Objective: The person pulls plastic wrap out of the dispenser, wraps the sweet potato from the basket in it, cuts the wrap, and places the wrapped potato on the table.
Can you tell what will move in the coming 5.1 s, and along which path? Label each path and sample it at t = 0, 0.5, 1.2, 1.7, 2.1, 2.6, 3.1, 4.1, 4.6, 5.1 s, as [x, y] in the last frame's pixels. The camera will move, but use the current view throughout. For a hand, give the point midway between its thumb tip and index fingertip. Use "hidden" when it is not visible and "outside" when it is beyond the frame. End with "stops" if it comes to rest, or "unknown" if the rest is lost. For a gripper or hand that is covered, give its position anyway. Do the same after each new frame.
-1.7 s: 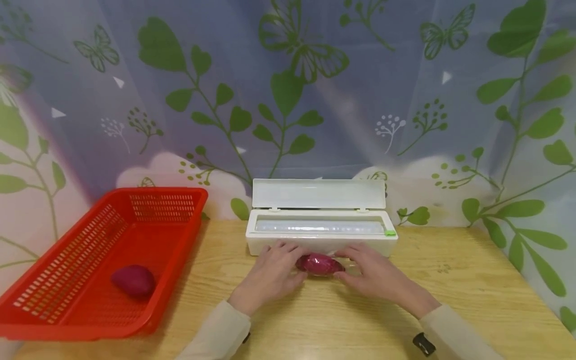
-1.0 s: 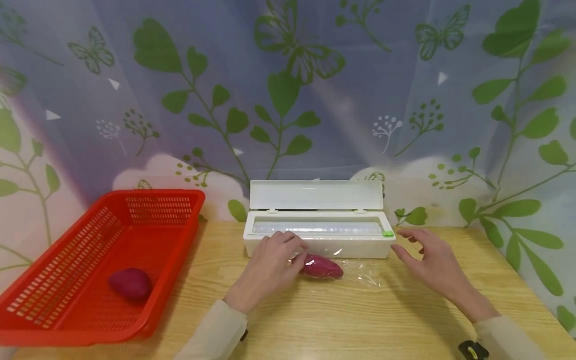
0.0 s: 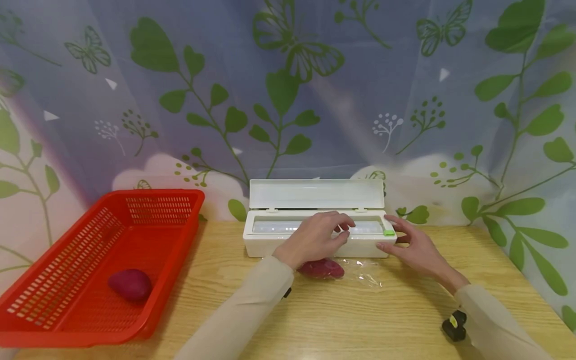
green cutter slider: [389, 233] [389, 233] [390, 232] [387, 232] [386, 232] [384, 232] [385, 233] [339, 233] [308, 233] [277, 233]
left hand: [348, 228] [368, 232] [381, 230] [376, 230] [376, 229] [376, 229] [379, 230] [337, 231] [303, 231] [274, 230]

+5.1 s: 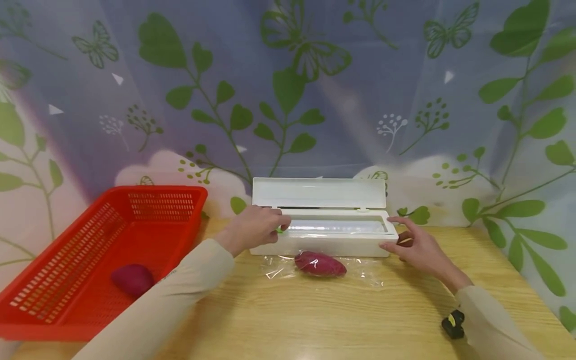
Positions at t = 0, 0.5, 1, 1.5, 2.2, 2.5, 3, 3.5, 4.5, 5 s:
purple sweet potato in plastic wrap: [320, 264] [320, 264] [320, 264] [320, 264] [325, 267] [327, 276] [329, 285] [330, 292] [327, 294] [326, 281]
green cutter slider: [280, 231] [263, 231] [254, 230] stops
left hand: [277, 229] [263, 228] [252, 228] [290, 236] [320, 260] [319, 269] [320, 277] [320, 285] [321, 287] [317, 273]
right hand: [381, 229] [381, 228] [380, 228] [380, 228] [382, 240] [390, 258] [391, 272] [365, 270] [336, 285] [336, 281]

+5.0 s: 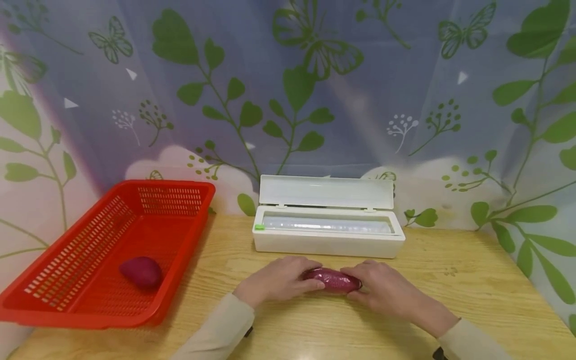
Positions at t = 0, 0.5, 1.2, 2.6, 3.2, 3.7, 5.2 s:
purple sweet potato in plastic wrap: [331, 280] [331, 278] [333, 280] [336, 263] [338, 268] [339, 266] [334, 289]
left hand: [322, 271] [311, 270] [319, 273] [319, 254] [320, 258] [324, 256] [320, 283]
right hand: [341, 280] [345, 274] [347, 278] [344, 258] [343, 259] [347, 257] [338, 284]

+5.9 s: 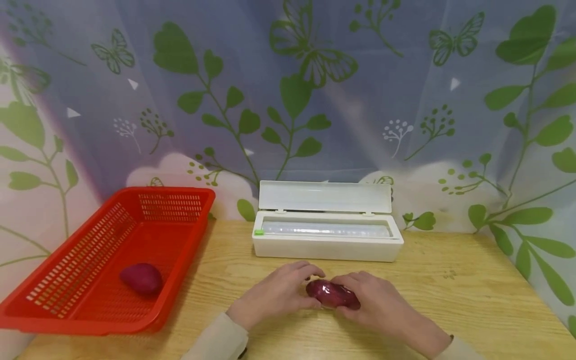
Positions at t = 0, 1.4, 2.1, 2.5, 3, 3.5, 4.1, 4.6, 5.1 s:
purple sweet potato in plastic wrap: [332, 294] [463, 274] [471, 271] stops
clear plastic wrap sheet: hidden hidden hidden [327, 232] [324, 230] [325, 226] [325, 224] [325, 221] [327, 217]
left hand: [320, 285] [275, 228] [282, 232] [279, 227] [275, 224] [272, 219] [272, 214] [270, 207] [268, 201]
right hand: [333, 291] [456, 271] [424, 247] [378, 227] [372, 225] [377, 221] [376, 220] [379, 213] [383, 205]

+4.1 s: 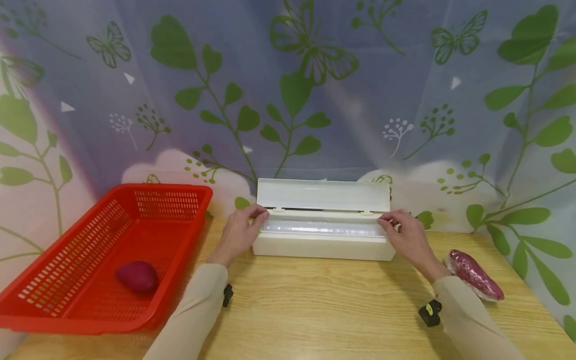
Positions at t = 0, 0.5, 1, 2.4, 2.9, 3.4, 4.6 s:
clear plastic wrap sheet: [323, 223] [324, 220] [325, 216] [326, 206] [328, 203] [328, 200] [329, 192]
left hand: [270, 212] [268, 205] [266, 199] [265, 185] [263, 179] [262, 174] [259, 164]
right hand: [375, 219] [378, 212] [381, 204] [391, 190] [393, 184] [397, 179] [404, 166]

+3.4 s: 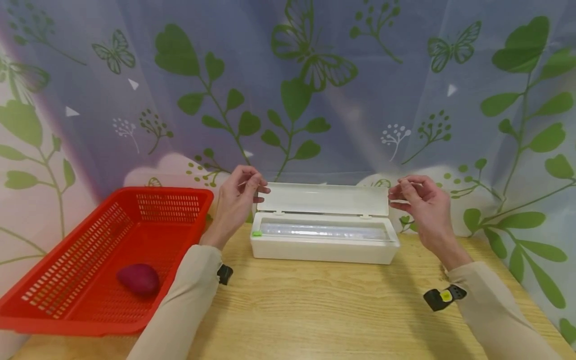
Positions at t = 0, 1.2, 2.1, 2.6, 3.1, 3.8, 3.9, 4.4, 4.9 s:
clear plastic wrap sheet: [328, 203] [328, 195] [328, 189] [328, 186] [329, 184] [330, 188] [331, 190] [332, 188] [333, 185]
left hand: [263, 178] [260, 168] [257, 160] [257, 156] [257, 152] [255, 161] [255, 163] [253, 161] [252, 156]
right hand: [395, 182] [402, 171] [405, 162] [408, 158] [412, 154] [419, 164] [420, 166] [425, 164] [429, 158]

